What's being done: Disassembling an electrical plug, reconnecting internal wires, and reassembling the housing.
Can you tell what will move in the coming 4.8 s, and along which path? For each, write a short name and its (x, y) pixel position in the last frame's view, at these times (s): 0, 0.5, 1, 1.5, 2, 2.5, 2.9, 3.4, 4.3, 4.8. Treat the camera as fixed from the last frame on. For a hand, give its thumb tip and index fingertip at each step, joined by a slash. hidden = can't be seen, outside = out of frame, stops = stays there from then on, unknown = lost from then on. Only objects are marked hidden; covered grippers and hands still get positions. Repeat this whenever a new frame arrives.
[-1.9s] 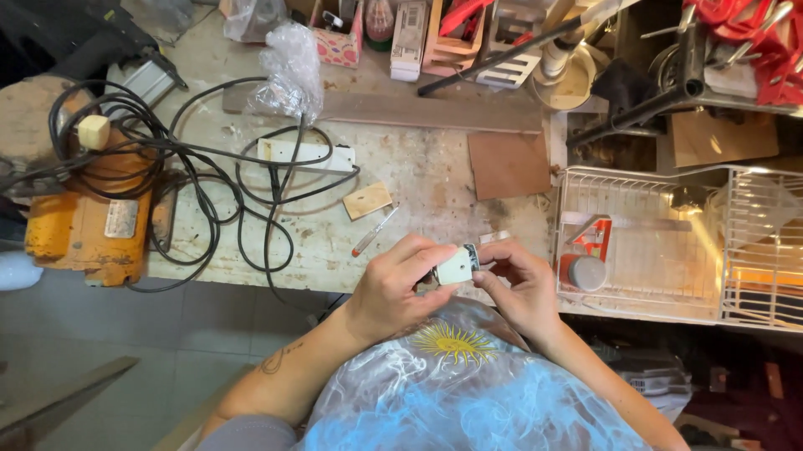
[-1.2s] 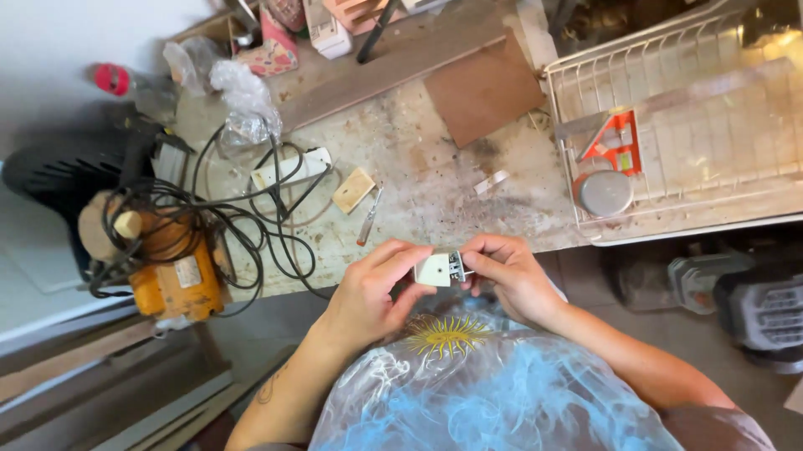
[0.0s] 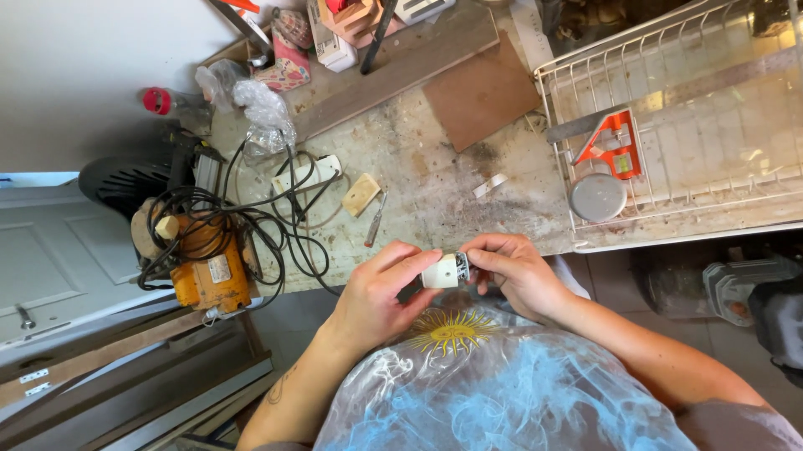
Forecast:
white electrical plug on black cord: (443, 271) (443, 270) (433, 277) (427, 293) (429, 304) (427, 304) (412, 271) (438, 241) (507, 223) (491, 218)
left hand: (437, 285)/(441, 256) (433, 279)/(441, 260) (410, 268)/(430, 280) (417, 279)/(411, 292) (439, 324)/(418, 302) (436, 326)/(425, 303) (409, 271)/(414, 260) (403, 237)/(408, 238) (458, 142)/(458, 145) (452, 160)/(447, 151)
right hand: (471, 255)/(457, 256) (468, 256)/(458, 252) (457, 288)/(464, 279) (465, 312)/(468, 316) (469, 319)/(474, 321) (453, 311)/(461, 319) (424, 281)/(421, 254) (440, 256)/(452, 220) (515, 233)/(527, 206) (498, 230)/(510, 199)

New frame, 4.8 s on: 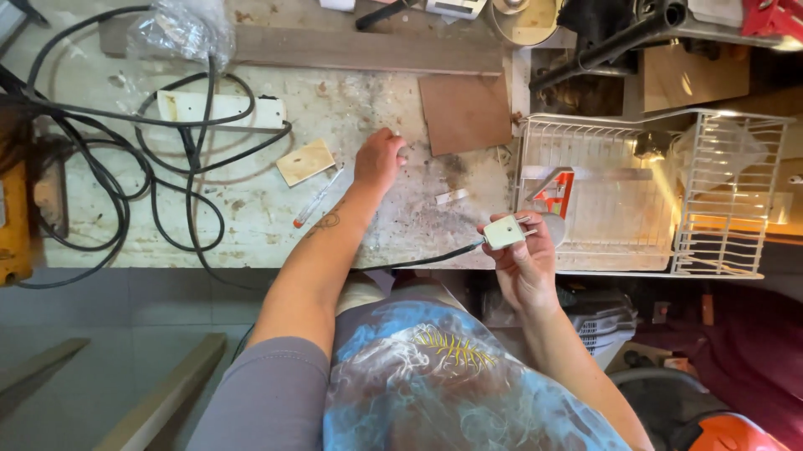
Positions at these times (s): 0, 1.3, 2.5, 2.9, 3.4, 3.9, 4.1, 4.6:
white electrical plug on black cord: (503, 233) (489, 228) (475, 235) (478, 237) (471, 233) (451, 231) (454, 226) (459, 225)
left hand: (404, 161)/(401, 150) (428, 166)/(419, 175) (485, 231)/(485, 224) (487, 236)/(487, 233) (479, 232)/(477, 228) (460, 227)/(456, 229) (400, 203)/(390, 189) (317, 216)/(309, 210)
right hand: (519, 246)/(520, 220) (503, 239)/(508, 216) (483, 242)/(484, 212) (481, 245)/(483, 215) (474, 241)/(477, 213) (459, 238)/(467, 208) (464, 238)/(471, 207) (474, 236)/(473, 205)

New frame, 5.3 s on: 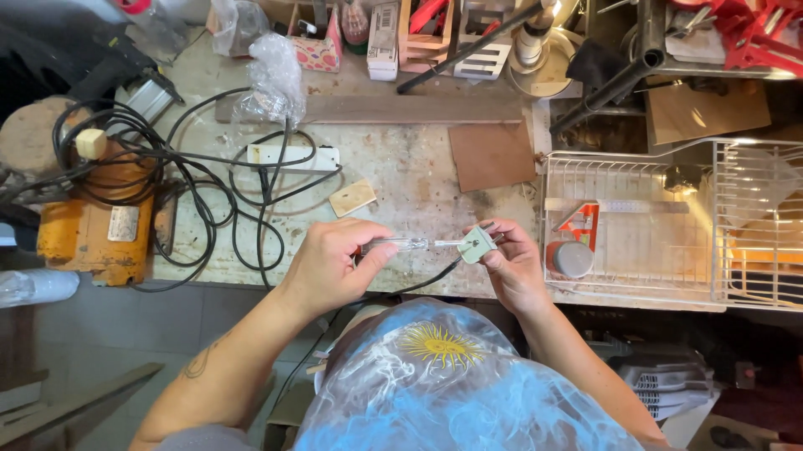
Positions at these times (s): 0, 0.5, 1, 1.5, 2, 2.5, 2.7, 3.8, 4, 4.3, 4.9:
clear tester screwdriver with red cap: (404, 244) (412, 246) (414, 243) (415, 237) (413, 238) (412, 242) (413, 243) (412, 252) (417, 245) (415, 256) (414, 249)
left hand: (391, 242)/(395, 244) (399, 244)/(401, 247) (400, 244)/(404, 243) (400, 238)/(403, 233) (403, 246)/(404, 236) (405, 251)/(398, 243) (405, 242)/(394, 246) (407, 255)/(397, 264) (410, 247)/(400, 251) (410, 259)/(399, 270) (416, 258)/(395, 262)
right hand: (489, 253)/(487, 226) (487, 255)/(487, 229) (481, 256)/(485, 230) (473, 258)/(482, 229) (473, 258)/(482, 229) (469, 263)/(478, 233) (469, 264)/(477, 233) (461, 268)/(468, 236) (462, 265)/(471, 234) (460, 269)/(468, 233) (471, 258)/(480, 236)

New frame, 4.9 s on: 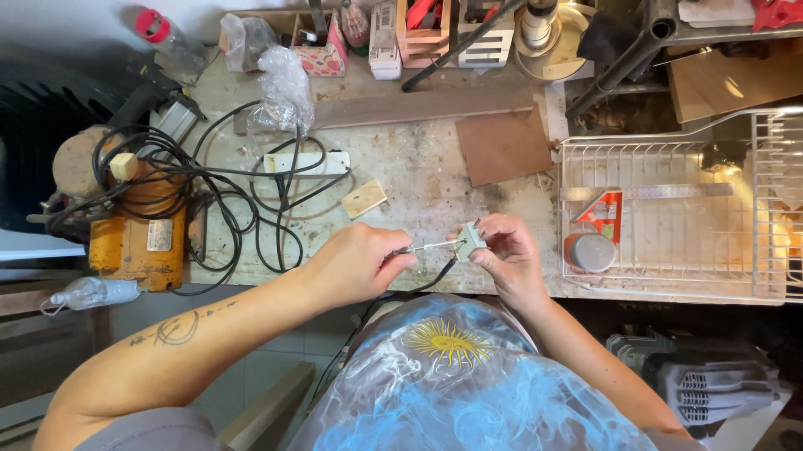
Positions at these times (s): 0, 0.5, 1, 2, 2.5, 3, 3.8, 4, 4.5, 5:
clear tester screwdriver with red cap: (409, 249) (412, 253) (416, 261) (413, 268) (412, 261) (426, 261) (418, 266) (419, 258) (423, 265) (423, 267)
left hand: (412, 258)/(392, 263) (408, 263)/(397, 271) (409, 265)/(405, 280) (411, 272)/(404, 286) (408, 281)/(420, 260) (400, 271)/(428, 254) (418, 265)/(418, 288) (414, 264)/(406, 265) (419, 269)/(426, 278) (418, 272)/(442, 271)
right hand: (468, 255)/(478, 233) (461, 274)/(467, 235) (467, 263)/(465, 235) (464, 268)/(463, 240) (467, 266)/(466, 238) (465, 269)/(464, 241) stops

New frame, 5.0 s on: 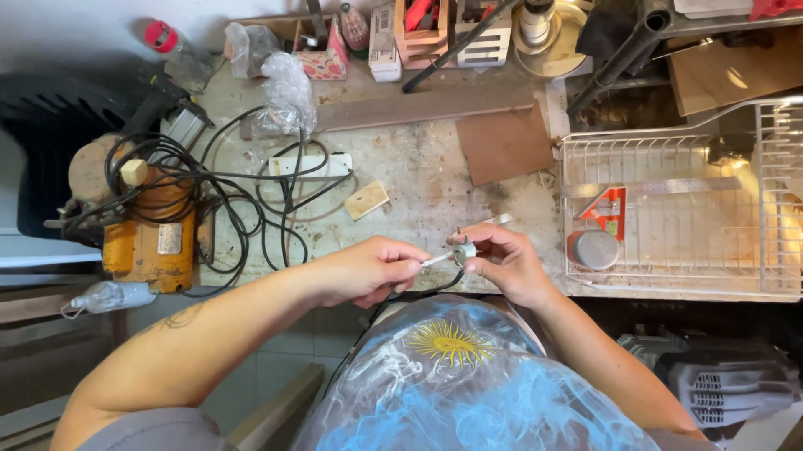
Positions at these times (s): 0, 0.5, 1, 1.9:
white electrical plug on black cord: (464, 253) (463, 251) (488, 217) (505, 212)
clear tester screwdriver with red cap: (422, 264) (426, 260) (404, 233) (394, 225)
left hand: (416, 269)/(440, 268) (416, 278)/(434, 255) (420, 255)/(415, 236) (397, 243)/(402, 228)
right hand: (460, 265)/(458, 239) (459, 262)/(458, 238) (495, 225)/(503, 207) (506, 211)/(514, 197)

